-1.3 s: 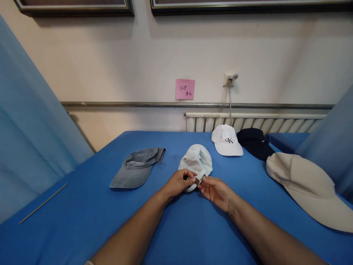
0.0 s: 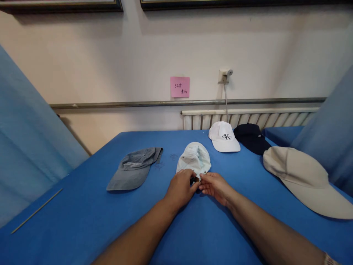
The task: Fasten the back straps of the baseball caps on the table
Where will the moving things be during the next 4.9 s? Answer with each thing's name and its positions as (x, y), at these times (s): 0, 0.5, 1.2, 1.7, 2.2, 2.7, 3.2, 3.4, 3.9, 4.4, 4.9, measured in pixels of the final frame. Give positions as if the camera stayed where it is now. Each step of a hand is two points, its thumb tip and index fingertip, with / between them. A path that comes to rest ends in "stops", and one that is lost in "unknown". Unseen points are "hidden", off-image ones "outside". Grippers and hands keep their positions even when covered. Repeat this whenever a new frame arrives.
left hand: (199, 183)/(197, 179) (198, 178)/(197, 175) (197, 174)/(197, 174) (199, 175)/(195, 176) (196, 177)/(196, 174) (193, 176)/(194, 175) (196, 180)/(198, 178) (197, 181)/(198, 181) (197, 179)/(197, 177) stops
right hand: (199, 174)/(199, 180) (196, 180)/(200, 180) (199, 183)/(198, 176) (200, 173)/(197, 177) (201, 170)/(196, 174) (199, 170)/(198, 179) (200, 172)/(201, 175) (200, 172)/(202, 176) (204, 170)/(206, 170) (198, 177)/(200, 178) (197, 175)/(200, 176)

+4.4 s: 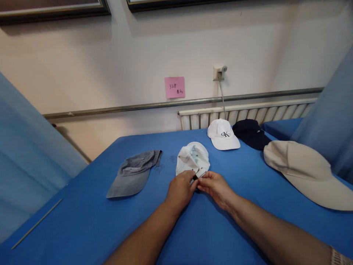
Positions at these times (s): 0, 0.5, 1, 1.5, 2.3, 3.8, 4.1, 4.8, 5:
left hand: (196, 181)/(197, 177) (196, 180)/(197, 174) (198, 174)/(196, 175) (198, 176)/(195, 177) (200, 178)/(198, 178) (200, 174)/(193, 169) stops

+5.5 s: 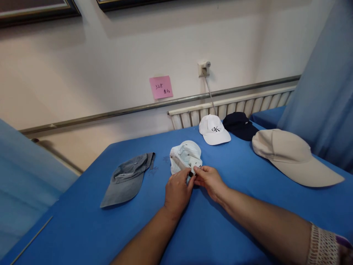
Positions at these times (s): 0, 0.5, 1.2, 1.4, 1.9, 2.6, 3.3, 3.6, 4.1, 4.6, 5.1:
left hand: (195, 178)/(195, 171) (193, 176)/(192, 169) (193, 177)/(193, 169) (193, 176)/(193, 168) (191, 176)/(190, 167) (193, 176)/(194, 170) (192, 175)/(192, 169) (183, 169)/(183, 166) (179, 168)/(181, 170) (179, 170)/(181, 170) (189, 178)/(189, 172)
right hand: (194, 166)/(196, 173) (193, 167)/(195, 171) (193, 169)/(194, 169) (193, 169)/(194, 167) (195, 164)/(195, 170) (195, 165)/(196, 172) (192, 168)/(194, 175) (191, 171)/(193, 170) (190, 174)/(188, 166) (195, 172)/(189, 168) (193, 173)/(195, 178)

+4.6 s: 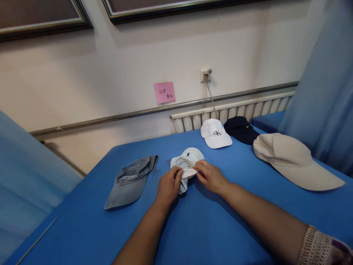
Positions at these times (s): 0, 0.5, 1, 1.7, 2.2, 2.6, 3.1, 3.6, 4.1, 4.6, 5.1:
left hand: (182, 172)/(184, 172) (192, 180)/(191, 175) (189, 180)/(191, 180) (186, 178)/(185, 176) (198, 183)/(200, 181) (199, 186)/(198, 180) (195, 180)/(193, 176) (197, 181)/(192, 179) (193, 177)/(191, 183) stops
right hand: (198, 174)/(192, 171) (195, 175)/(198, 180) (194, 183)/(197, 183) (194, 175)/(197, 181) (197, 172)/(202, 176) (197, 175)/(202, 175) (198, 173)/(200, 172) (197, 172)/(197, 170) (197, 172)/(196, 169) stops

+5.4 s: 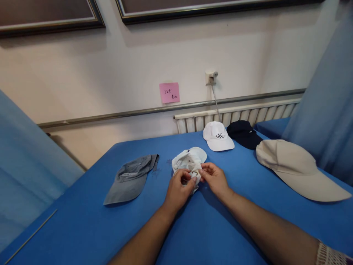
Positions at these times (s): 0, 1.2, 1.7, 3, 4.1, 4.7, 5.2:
left hand: (196, 180)/(192, 178) (185, 181)/(190, 181) (195, 183)/(195, 182) (196, 188)/(193, 181) (189, 175)/(191, 177) stops
right hand: (198, 169)/(199, 168) (196, 178)/(195, 179) (196, 177)/(195, 178) (195, 178)/(196, 179) (198, 175)/(198, 175) (201, 176)/(200, 178) (198, 177)/(194, 178)

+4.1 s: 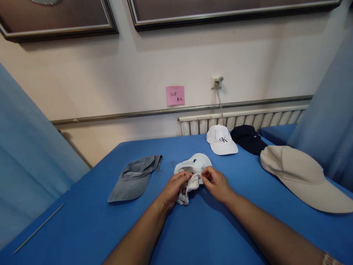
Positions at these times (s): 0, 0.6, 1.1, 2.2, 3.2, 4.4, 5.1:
pale blue baseball cap: (192, 172) (192, 171) (192, 172) (194, 169) (195, 168) (196, 180) (197, 181)
left hand: (192, 176)/(194, 179) (191, 178)/(190, 176) (191, 178)/(191, 176) (191, 182)/(194, 181) (191, 183)/(196, 183) (189, 191)/(191, 188) (188, 186)/(191, 185)
right hand: (201, 177)/(202, 177) (205, 178)/(203, 180) (201, 179)/(197, 180) (206, 179)/(206, 177) (198, 190)/(194, 178) (202, 194)/(209, 197) (199, 192)/(201, 189)

